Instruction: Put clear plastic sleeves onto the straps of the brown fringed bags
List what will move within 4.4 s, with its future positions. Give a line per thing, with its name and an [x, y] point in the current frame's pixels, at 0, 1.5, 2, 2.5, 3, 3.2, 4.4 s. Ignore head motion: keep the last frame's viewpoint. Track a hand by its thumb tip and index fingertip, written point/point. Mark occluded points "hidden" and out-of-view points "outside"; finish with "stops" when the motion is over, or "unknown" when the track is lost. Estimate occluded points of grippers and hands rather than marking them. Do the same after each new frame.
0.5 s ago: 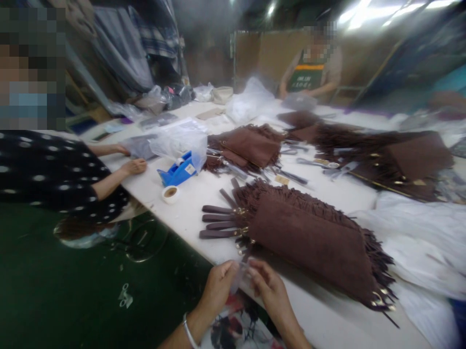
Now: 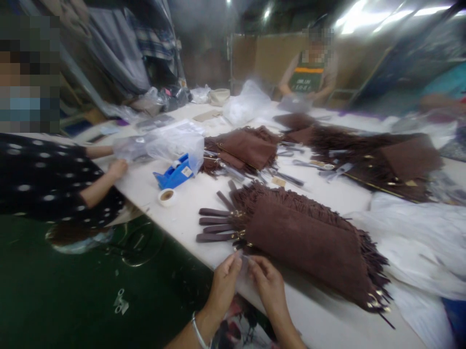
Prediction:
brown bag strap: [242, 256] [244, 259] [247, 259] [249, 254] stops
left hand: [240, 258]/[246, 258] [241, 254]/[244, 247] [242, 257]/[246, 258] [245, 251]/[247, 256] [247, 247]/[249, 248] [251, 245]/[248, 248] [249, 249]/[247, 251]
right hand: [251, 261]/[248, 263] [255, 260]/[251, 258] [256, 266]/[251, 254] [257, 262]/[252, 259] [260, 260]/[256, 256] stops

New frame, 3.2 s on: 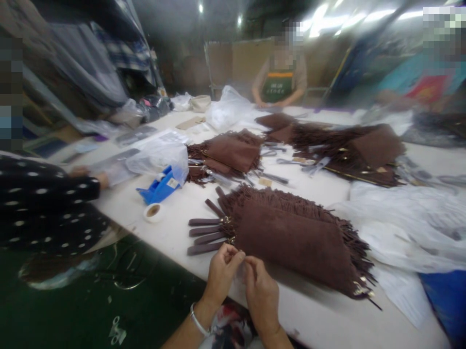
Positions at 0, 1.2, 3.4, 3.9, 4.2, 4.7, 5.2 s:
right hand: [251, 266]/[247, 262] [249, 263]/[249, 262] [274, 283]/[271, 272] outside outside outside unknown

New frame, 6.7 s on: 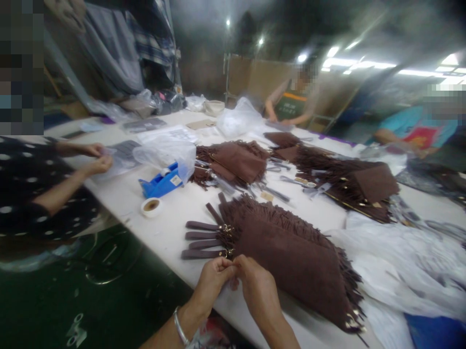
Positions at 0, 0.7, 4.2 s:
clear plastic sleeve: [233, 278] [233, 289] [239, 284]

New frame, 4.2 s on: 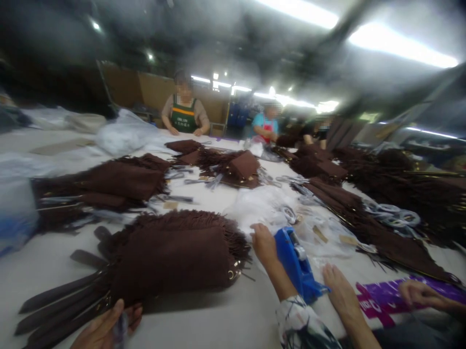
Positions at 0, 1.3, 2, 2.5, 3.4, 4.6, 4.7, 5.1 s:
clear plastic sleeve: [121, 330] hidden [112, 322] [112, 322] [112, 322] hidden hidden hidden
clear plastic sleeve: hidden [238, 251] outside outside outside outside outside outside
brown bag strap: [62, 328] [62, 328] [62, 328] [62, 328] outside outside outside outside

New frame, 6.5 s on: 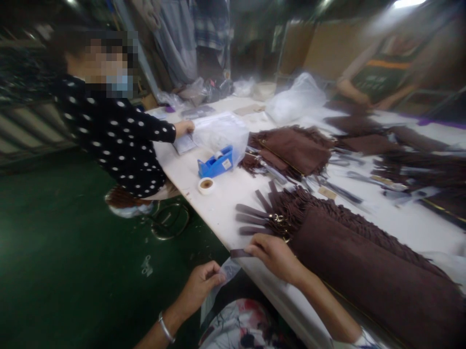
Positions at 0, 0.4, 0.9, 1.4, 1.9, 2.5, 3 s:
clear plastic sleeve: [218, 281] [218, 277] [219, 275] [224, 280] [232, 271] [237, 284] [243, 305]
brown bag strap: [242, 253] [242, 252] [243, 256] [245, 261] [244, 267] [249, 272] [255, 298]
left hand: [224, 276]/[222, 281] [223, 273]/[221, 278] [223, 271]/[221, 276] [231, 274]/[234, 276] [234, 272]/[237, 270] [247, 274]/[252, 269] [248, 300]/[253, 300]
right hand: [248, 247]/[256, 255] [249, 246]/[256, 253] [249, 249]/[256, 256] [254, 255]/[256, 261] [254, 255]/[258, 261] [257, 260]/[260, 264] [261, 291]/[260, 284]

